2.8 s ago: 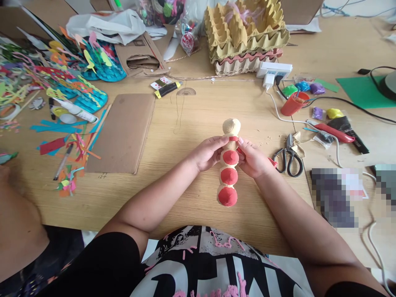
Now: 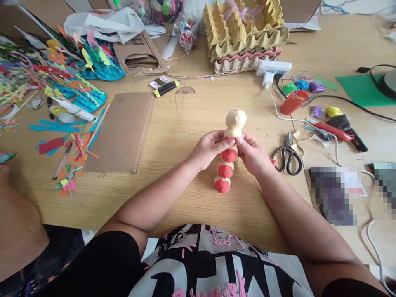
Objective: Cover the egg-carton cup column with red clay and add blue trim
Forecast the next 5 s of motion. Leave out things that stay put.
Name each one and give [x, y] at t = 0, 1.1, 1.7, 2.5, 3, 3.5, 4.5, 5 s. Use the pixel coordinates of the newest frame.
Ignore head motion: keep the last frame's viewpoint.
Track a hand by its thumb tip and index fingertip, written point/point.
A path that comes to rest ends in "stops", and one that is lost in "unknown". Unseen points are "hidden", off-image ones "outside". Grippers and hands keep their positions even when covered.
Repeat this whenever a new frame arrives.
left hand: [237, 137]/[233, 136] [231, 133]/[230, 143] [227, 130]/[233, 138] [235, 133]/[235, 136] [236, 137]/[236, 137] [233, 140]/[233, 139] [235, 142]/[235, 137] [227, 137]/[231, 139]

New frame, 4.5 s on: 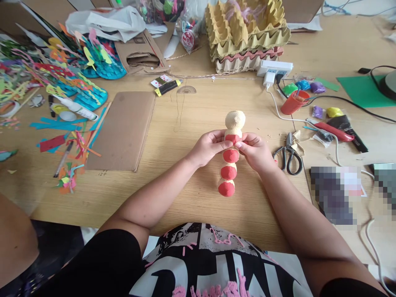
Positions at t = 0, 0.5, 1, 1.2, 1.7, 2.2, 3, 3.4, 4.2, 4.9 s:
left hand: [237, 141]/[236, 137] [229, 136]/[232, 139] [231, 136]/[234, 140] [230, 135]/[233, 139] [230, 134]/[232, 139] [229, 132]/[230, 139] [228, 130]/[232, 137] [229, 128]/[232, 137] [232, 135]/[231, 142] [234, 136]/[231, 142]
right hand: [233, 142]/[239, 144] [238, 139]/[238, 145] [239, 143]/[237, 147] [245, 134]/[239, 146] [240, 135]/[242, 145] [241, 137]/[243, 147] [240, 136]/[239, 146] [236, 136]/[238, 144] [240, 137]/[242, 146] [231, 137]/[239, 146]

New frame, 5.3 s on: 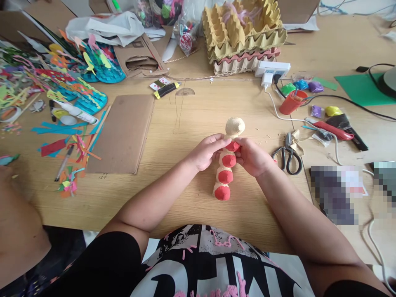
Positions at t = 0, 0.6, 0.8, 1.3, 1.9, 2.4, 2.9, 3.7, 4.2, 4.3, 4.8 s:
egg-carton cup column with red clay: [228, 159] [226, 158] [226, 159] [229, 157] [227, 159] [226, 158] [226, 154] [227, 154] [230, 155] [227, 151] [231, 151]
left hand: [236, 138]/[231, 144] [231, 135]/[226, 144] [231, 137]/[227, 144] [231, 134]/[233, 142] [231, 135]/[230, 143] [230, 132]/[229, 142] [233, 140]/[231, 141] [234, 139]/[226, 142] [228, 135]/[229, 142] [224, 131]/[230, 141] [231, 139]/[231, 136]
right hand: [229, 135]/[236, 145] [229, 139]/[233, 146] [230, 139]/[232, 145] [236, 133]/[239, 146] [222, 143]/[237, 152] [228, 141]/[234, 150] [226, 141]/[234, 148] [230, 141]/[231, 146] [235, 141]/[233, 144] [235, 141]/[233, 142] [239, 141]/[236, 139]

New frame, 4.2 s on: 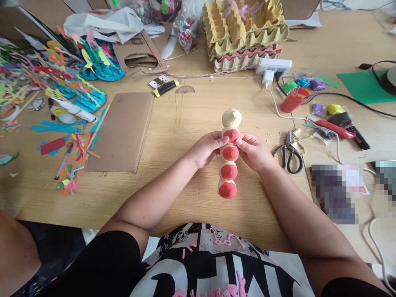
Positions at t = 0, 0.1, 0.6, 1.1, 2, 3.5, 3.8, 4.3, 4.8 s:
right hand: [236, 139]/[234, 142] [236, 140]/[233, 141] [240, 139]/[236, 137] [241, 137]/[238, 140] [242, 137]/[240, 145] [240, 135]/[238, 146] [235, 135]/[236, 147] [235, 131]/[233, 142] [232, 134]/[233, 143]

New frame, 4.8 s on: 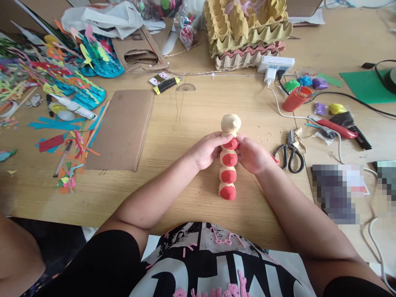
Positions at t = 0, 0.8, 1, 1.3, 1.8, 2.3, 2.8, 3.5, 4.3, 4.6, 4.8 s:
left hand: [232, 132]/[233, 138] [232, 135]/[234, 140] [234, 136]/[233, 142] [232, 130]/[236, 139] [231, 132]/[232, 140] [228, 134]/[232, 141] [232, 134]/[231, 143] [229, 124]/[233, 135] [236, 129]/[234, 137] stops
right hand: [234, 133]/[234, 142] [231, 131]/[234, 143] [228, 136]/[234, 144] [235, 130]/[234, 141] [232, 136]/[235, 146] [231, 135]/[234, 145] [230, 137]/[234, 147] [234, 136]/[235, 141] [231, 138]/[235, 143] stops

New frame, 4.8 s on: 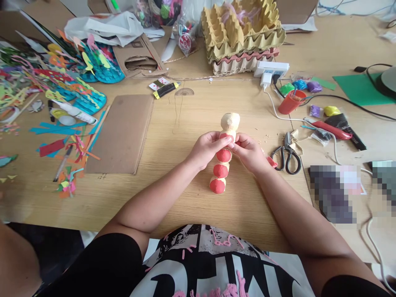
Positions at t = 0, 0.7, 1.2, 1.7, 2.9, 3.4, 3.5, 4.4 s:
egg-carton cup column with red clay: [224, 153] [224, 153] [228, 153] [232, 158] [235, 162] [232, 160] [231, 161] [228, 160]
left hand: [235, 134]/[227, 141] [235, 133]/[226, 140] [229, 132]/[231, 139] [230, 135]/[228, 143] [233, 142]/[231, 148] [229, 136]/[231, 145] [230, 136]/[231, 145] [224, 129]/[228, 136]
right hand: [226, 142]/[231, 147] [228, 142]/[231, 146] [239, 136]/[236, 143] [235, 136]/[234, 142] [230, 135]/[236, 144] stops

